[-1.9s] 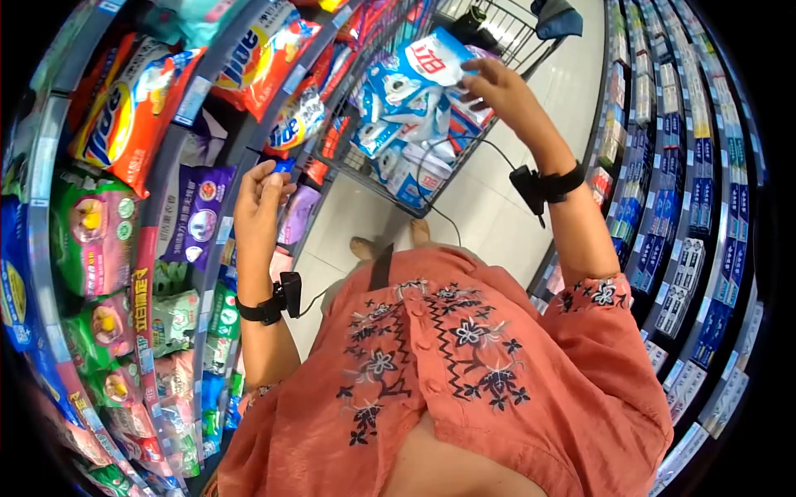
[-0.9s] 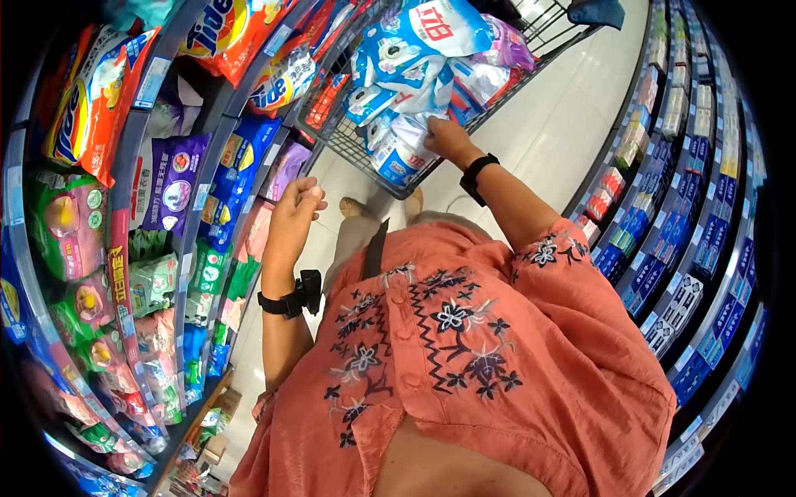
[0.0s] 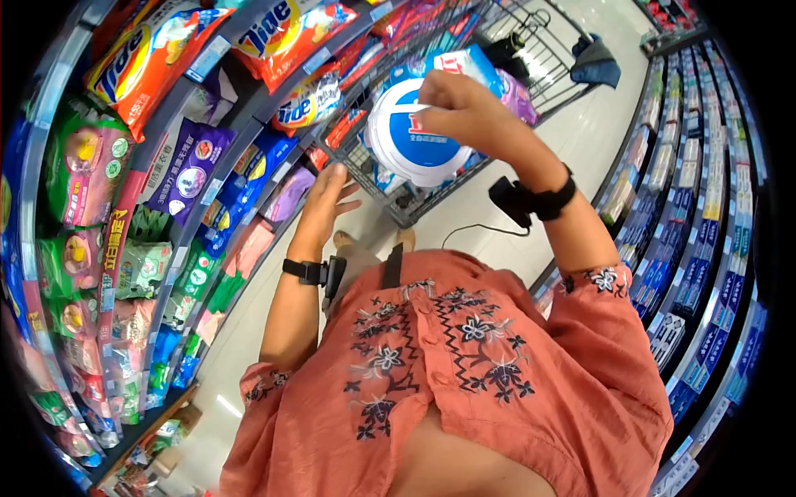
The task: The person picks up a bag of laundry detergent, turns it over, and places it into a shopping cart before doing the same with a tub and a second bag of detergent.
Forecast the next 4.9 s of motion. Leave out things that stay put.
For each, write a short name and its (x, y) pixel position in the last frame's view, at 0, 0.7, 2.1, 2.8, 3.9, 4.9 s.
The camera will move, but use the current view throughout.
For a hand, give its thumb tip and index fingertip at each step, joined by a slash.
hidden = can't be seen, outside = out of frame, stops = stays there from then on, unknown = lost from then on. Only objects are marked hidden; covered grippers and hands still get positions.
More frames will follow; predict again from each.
white and blue detergent tub: (419, 133) (391, 146) (328, 74) (286, 68) (290, 114) (256, 111)
left hand: (338, 166)/(344, 163) (288, 119)/(369, 85) (226, 109)/(296, 81) (175, 120)/(274, 79) (211, 174)/(255, 111) (159, 158)/(226, 106)
right hand: (420, 118)/(429, 112) (506, 31)/(505, 35) (413, 39)/(356, 46) (411, 54)/(361, 33) (420, 20)/(337, 41) (356, 79)/(301, 70)

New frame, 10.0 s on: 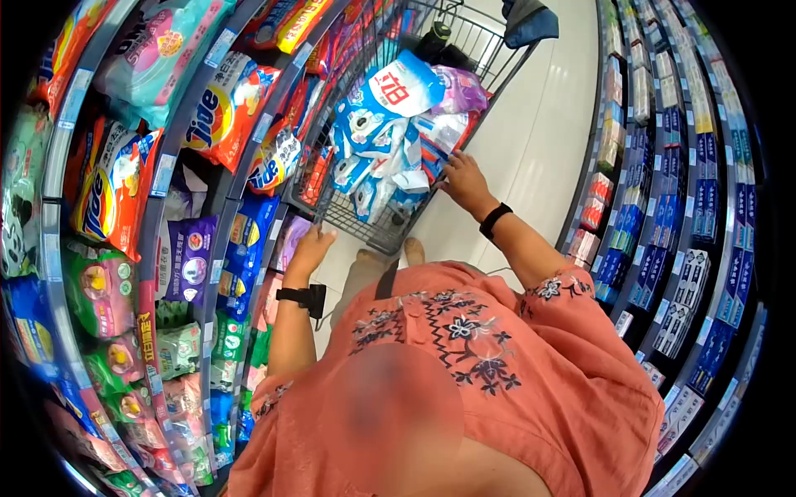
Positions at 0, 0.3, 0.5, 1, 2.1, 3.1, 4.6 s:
blue and white detergent bag: (388, 99) (388, 99) (388, 99) (388, 99) (388, 99) (388, 99) (423, 60)
wire shopping cart: (417, 124) (422, 104) (412, 99) (405, 86) (428, 76) (447, 54) (455, 78)
left hand: (337, 232)/(322, 226) (331, 243)/(330, 242) (325, 222)/(318, 226) (324, 207)/(329, 211) (350, 182)/(344, 188) (368, 153)/(364, 161) (347, 148)/(347, 160)
right hand: (441, 181)/(446, 168) (436, 178)/(441, 168) (436, 190)/(447, 171) (436, 193)/(449, 173) (453, 171)/(463, 157) (461, 116)/(471, 116) (443, 61)/(441, 68)

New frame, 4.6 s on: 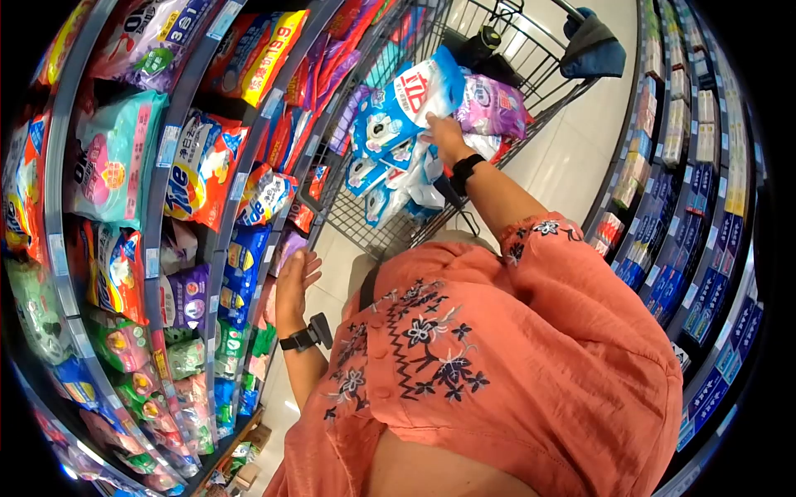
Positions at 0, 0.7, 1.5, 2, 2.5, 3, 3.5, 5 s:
blue and white detergent bag: (408, 103) (449, 120) (386, 98) (418, 122) (405, 116) stops
left hand: (299, 252)/(306, 249) (305, 228)/(313, 228) (318, 223)/(324, 224) (313, 225)/(321, 229) (313, 228)/(321, 231) (315, 226)/(323, 229) (318, 230)/(326, 233) (320, 224)/(327, 225)
right hand: (426, 113)/(426, 117) (483, 106)/(478, 108) (406, 135)/(404, 130) (440, 128)/(437, 130) (442, 132)/(442, 141) (497, 116)/(491, 122) (502, 90)/(500, 91) (523, 99)/(516, 99)

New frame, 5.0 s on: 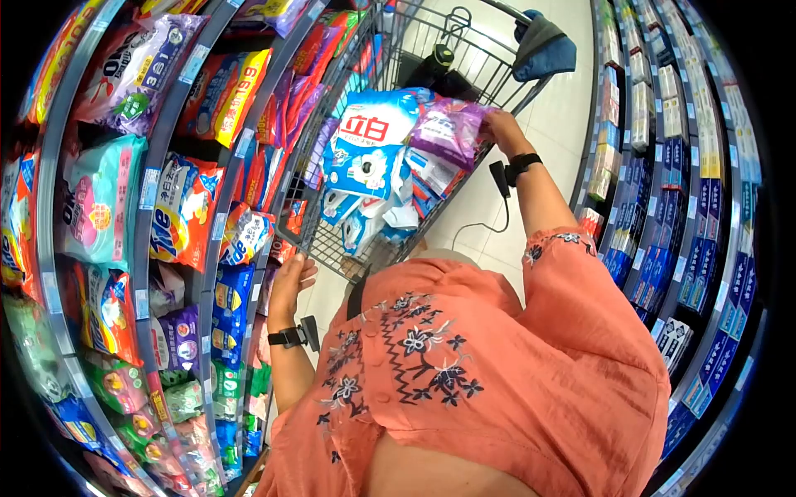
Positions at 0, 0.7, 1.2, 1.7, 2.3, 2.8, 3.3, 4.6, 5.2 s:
blue and white detergent bag: (372, 143) (372, 143) (365, 145) (358, 143) (333, 147) (254, 161) (247, 149) (228, 171) (179, 184)
left hand: (299, 255)/(306, 256) (297, 262)/(305, 262) (296, 271)/(304, 270) (294, 264)/(304, 265) (265, 206)/(293, 198) (204, 252)/(229, 210) (226, 271)/(190, 210) (192, 260)/(185, 226) (145, 299)/(131, 259)
right hand: (480, 110)/(475, 112) (391, 162)/(403, 170) (366, 174)/(381, 170) (363, 164)/(365, 158) (360, 176)/(344, 165) (330, 172)/(300, 161) (316, 174)/(297, 168) (274, 146)/(262, 150) (233, 146)/(212, 165)

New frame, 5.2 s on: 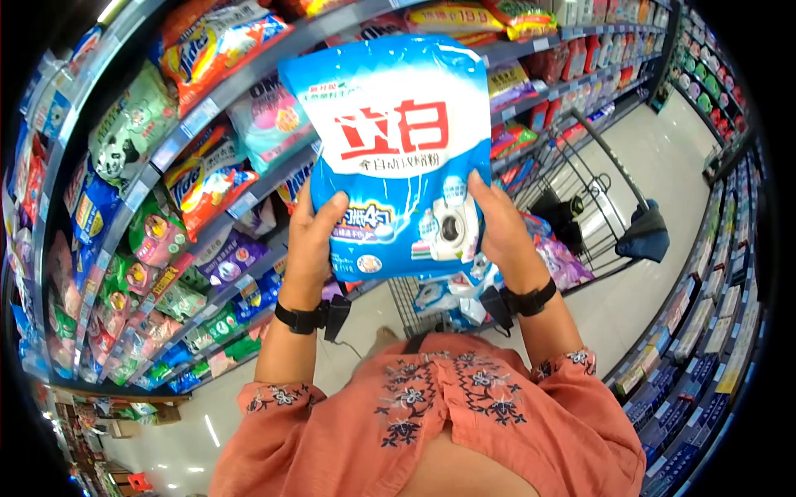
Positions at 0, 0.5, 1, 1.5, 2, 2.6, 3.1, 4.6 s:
blue and white detergent bag: (398, 159) (300, 130) (74, 91) (158, 144) (379, 311) (397, 312) (404, 207) (118, 136)
left hand: (343, 194)/(338, 165) (240, 190)/(245, 135) (42, 131)/(61, 100) (96, 157)/(120, 118) (363, 268)/(381, 282) (376, 279)/(388, 288) (351, 196)/(367, 162) (66, 169)/(108, 108)
right hand: (474, 171)/(444, 169) (408, 128)/(385, 123) (130, 70)/(148, 60) (219, 228)/(245, 164) (417, 310)/(405, 316) (442, 301)/(423, 311) (468, 265)/(473, 227) (103, 108)/(134, 67)

